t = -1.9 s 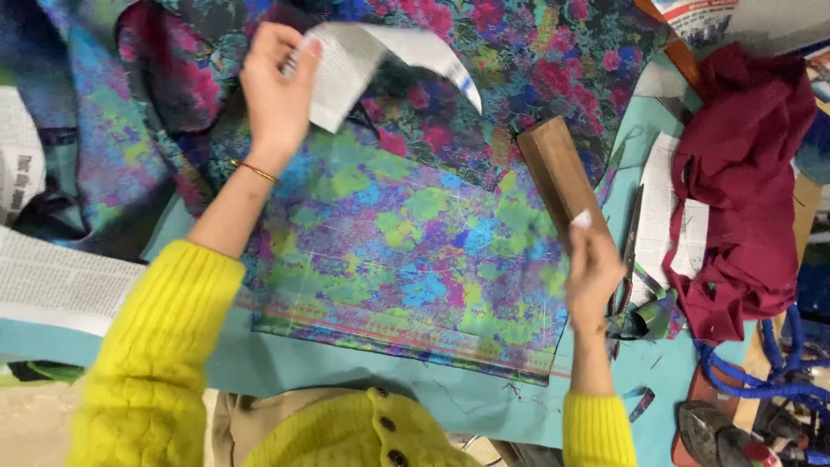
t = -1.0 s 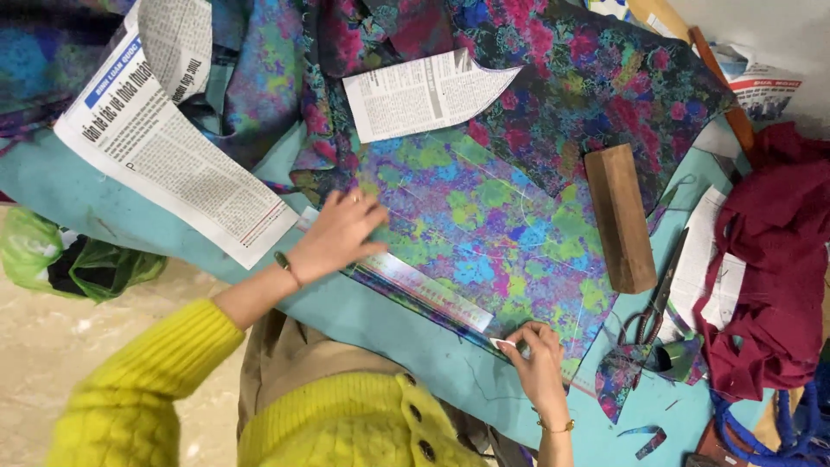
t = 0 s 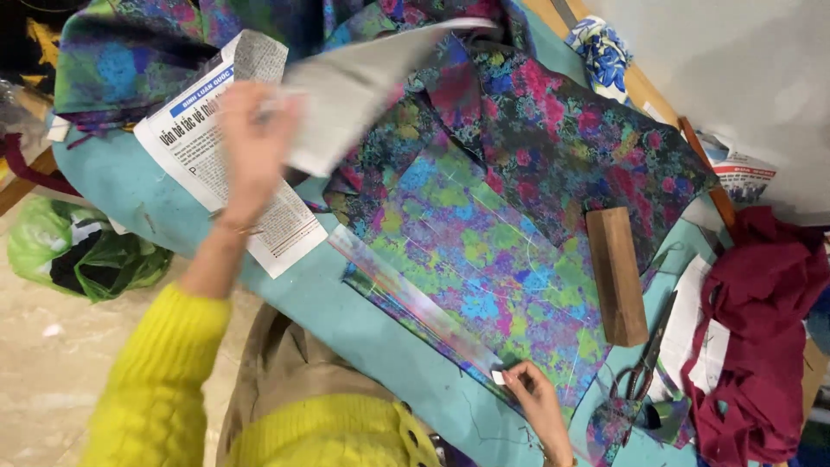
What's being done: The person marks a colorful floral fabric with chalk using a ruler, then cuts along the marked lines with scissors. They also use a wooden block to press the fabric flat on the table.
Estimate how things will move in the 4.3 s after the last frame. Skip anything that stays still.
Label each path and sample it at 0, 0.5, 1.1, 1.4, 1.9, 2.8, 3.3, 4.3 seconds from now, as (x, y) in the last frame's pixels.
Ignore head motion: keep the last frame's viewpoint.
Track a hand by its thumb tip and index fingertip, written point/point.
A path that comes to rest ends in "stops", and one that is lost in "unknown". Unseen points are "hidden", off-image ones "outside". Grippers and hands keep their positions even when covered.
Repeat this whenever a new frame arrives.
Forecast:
small curved newspaper pattern piece: (350, 91) (175, 104) (758, 336) (730, 338) (701, 346) stops
long newspaper pattern piece with blue headline: (214, 149) (214, 149) (687, 389) (790, 401) (669, 389) stops
clear plastic ruler: (418, 301) (446, 308) (537, 379) (547, 390) (581, 325) (383, 214) (390, 221) (389, 225)
white tailor's chalk: (498, 377) (525, 400) outside outside (533, 442) (413, 324) (454, 200) (448, 183)
left hand: (298, 99)/(287, 98) (170, 144)/(150, 152) (794, 355)/(827, 325) (789, 385)/(824, 341) (603, 313)/(592, 273) (379, 235)/(391, 197) (391, 233)/(401, 208) (392, 234)/(398, 210)
right hand: (507, 370)/(506, 382) (537, 394)/(533, 405) outside outside (551, 442)/(541, 457) (424, 322)/(421, 328) (460, 203)/(460, 195) (455, 184)/(450, 181)

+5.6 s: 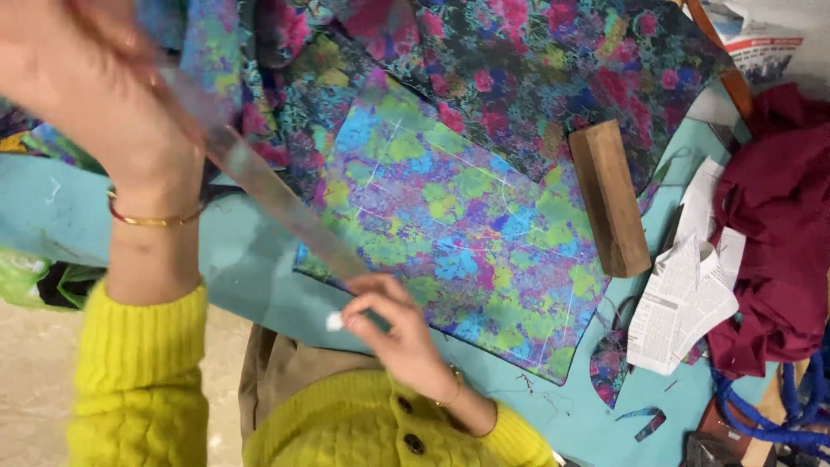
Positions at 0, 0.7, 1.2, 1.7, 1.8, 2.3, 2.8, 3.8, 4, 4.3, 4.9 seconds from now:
clear plastic ruler: (246, 169) (287, 147) (278, 136) (343, 148) (414, 182) (340, 223) (349, 200) (331, 177) (330, 177) (330, 176) (334, 182)
white tailor's chalk: (335, 320) (471, 250) (446, 245) (444, 303) (477, 308) (460, 298) (455, 270) (437, 216) (435, 215) (395, 192) (374, 176)
left hand: (137, 18)/outside (303, 153)/(297, 148) (286, 140)/(281, 139) (348, 173)/(363, 196) (367, 213)/(331, 233) (363, 225)/(345, 200) (314, 183)/(317, 173) (312, 163)/(306, 161) (313, 164)/(306, 162) (311, 164)/(304, 163) (307, 171)/(301, 170)
right hand: (346, 320)/(344, 322) (477, 248)/(476, 254) (452, 238)/(450, 243) (447, 304)/(445, 300) (480, 310)/(479, 300) (465, 290)/(463, 298) (460, 264)/(461, 275) (439, 219)/(441, 219) (436, 217)/(439, 216) (396, 196)/(399, 200) (379, 179)/(382, 184)

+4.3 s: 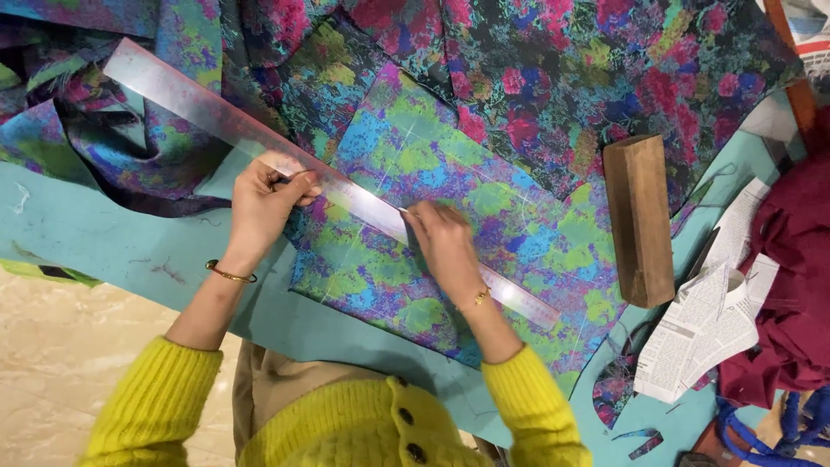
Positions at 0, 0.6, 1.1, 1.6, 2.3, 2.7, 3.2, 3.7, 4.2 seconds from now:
clear plastic ruler: (332, 184) (329, 188) (337, 224) (375, 282) (466, 376) outside outside outside outside
white tailor's chalk: (403, 210) (379, 194) (544, 275) (563, 283) (495, 379) (607, 413) (672, 423) (678, 424) hidden
left hand: (311, 175)/(302, 172) (305, 179)/(300, 177) (307, 207)/(300, 201) (345, 274)/(344, 248) (373, 282)/(379, 259) (447, 341)/(459, 330) (492, 378)/(501, 365) (498, 384)/(506, 367) (495, 377)/(504, 359)
right hand: (404, 215)/(407, 220) (386, 198)/(389, 204) (550, 281)/(552, 279) (563, 284)/(566, 283) (496, 372)/(498, 373) (605, 409)/(604, 411) (673, 422)/(665, 423) (681, 423)/(669, 425) (743, 463)/(738, 461)

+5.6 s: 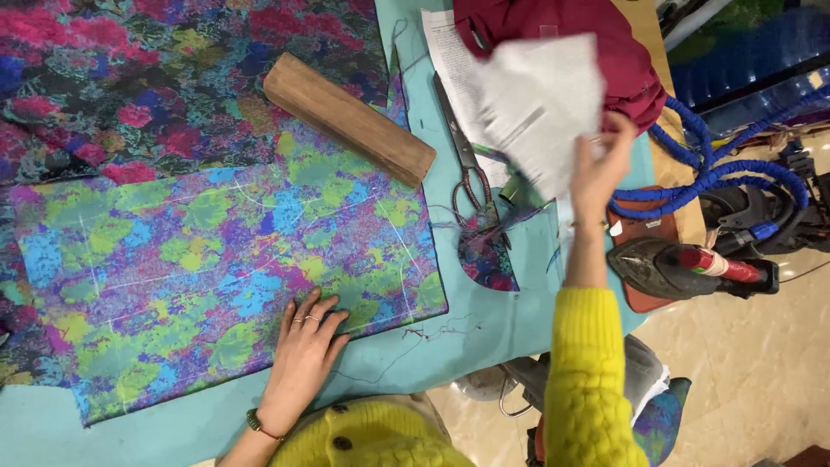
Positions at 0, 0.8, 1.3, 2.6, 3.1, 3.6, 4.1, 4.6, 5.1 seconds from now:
small curved newspaper pattern piece: (545, 78) (528, 96) (528, 96) (528, 96) (528, 96) hidden hidden hidden hidden
long newspaper pattern piece with blue headline: (538, 119) (564, 163) stops
large dark tailor's scissors: (464, 158) (458, 149) (639, 132) (694, 278) (636, 317) (442, 422) (440, 413) (451, 419) (445, 404)
green and purple fabric scrap with a thin strip: (521, 195) (521, 195) (520, 204) (522, 212) (526, 199) stops
left hand: (345, 336)/(343, 318) (343, 335)/(342, 318) (345, 336)/(343, 320) (521, 316)/(498, 329) (480, 278)/(517, 232) (434, 392)/(438, 397) (431, 363)/(405, 383) (396, 340)/(405, 317) (394, 338)/(404, 316)
right hand: (586, 139)/(606, 113) (450, 147)/(466, 145) (674, 112)/(709, 98) (699, 275)/(702, 253) (654, 314)/(626, 286) (445, 414)/(436, 415) (452, 431)/(420, 422) (474, 451)/(446, 426) (453, 438)/(441, 405)

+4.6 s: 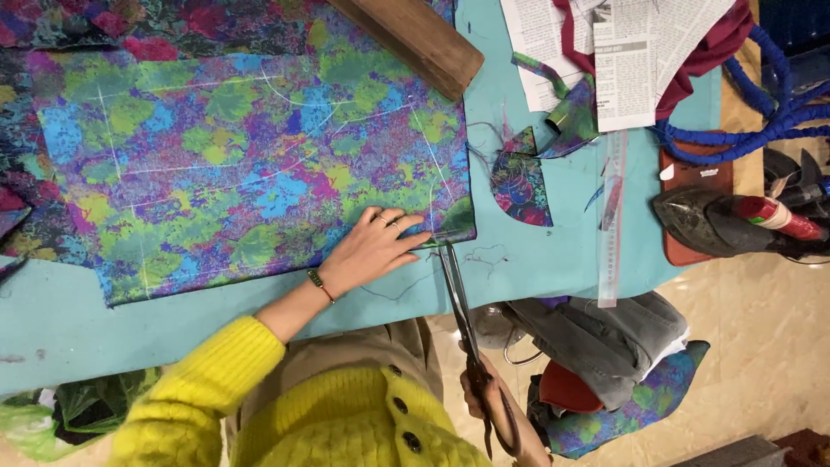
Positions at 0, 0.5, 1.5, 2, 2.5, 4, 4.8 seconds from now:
large dark tailor's scissors: (467, 337) (462, 324) (459, 316) (455, 315) (451, 305) (445, 292) (435, 281)
left hand: (416, 257)/(427, 235) (415, 254)/(427, 233) (414, 252)/(428, 235) (412, 250)/(426, 232) (411, 249)/(425, 233) (405, 243)/(417, 229) (400, 237)/(406, 231)
right hand: (488, 369)/(459, 347) (467, 356)/(456, 327) (462, 337)/(441, 313) (459, 332)/(434, 319) (452, 322)/(427, 313) (442, 308)/(420, 311) (428, 295)/(421, 315)

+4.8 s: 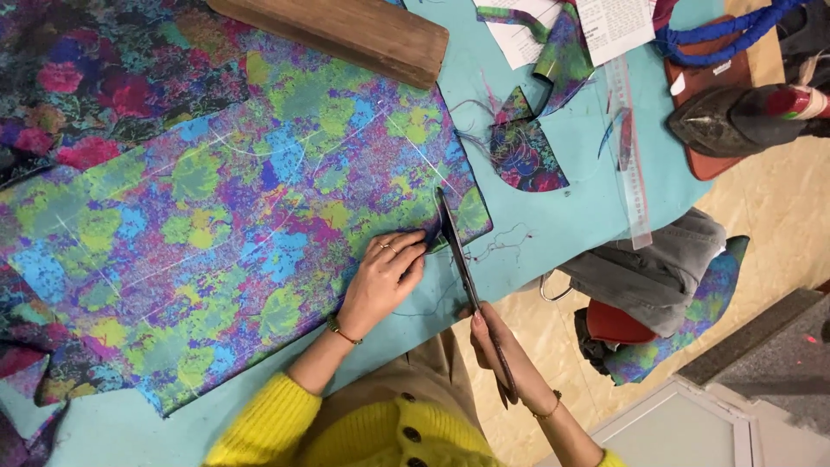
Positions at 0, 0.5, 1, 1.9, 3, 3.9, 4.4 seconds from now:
large dark tailor's scissors: (472, 296) (461, 296) (451, 290) (425, 287) (418, 270) (495, 274) (502, 235)
left hand: (421, 259)/(425, 249) (413, 259)/(410, 257) (411, 257)/(407, 258) (400, 257)/(396, 261) (400, 253)/(400, 253) (419, 261)/(412, 259) (407, 205)/(398, 189)
right hand: (470, 314)/(469, 334) (460, 313)/(467, 339) (450, 307)/(431, 324) (429, 297)/(399, 313) (415, 277)/(404, 310) (507, 291)/(470, 274) (525, 254)/(490, 249)

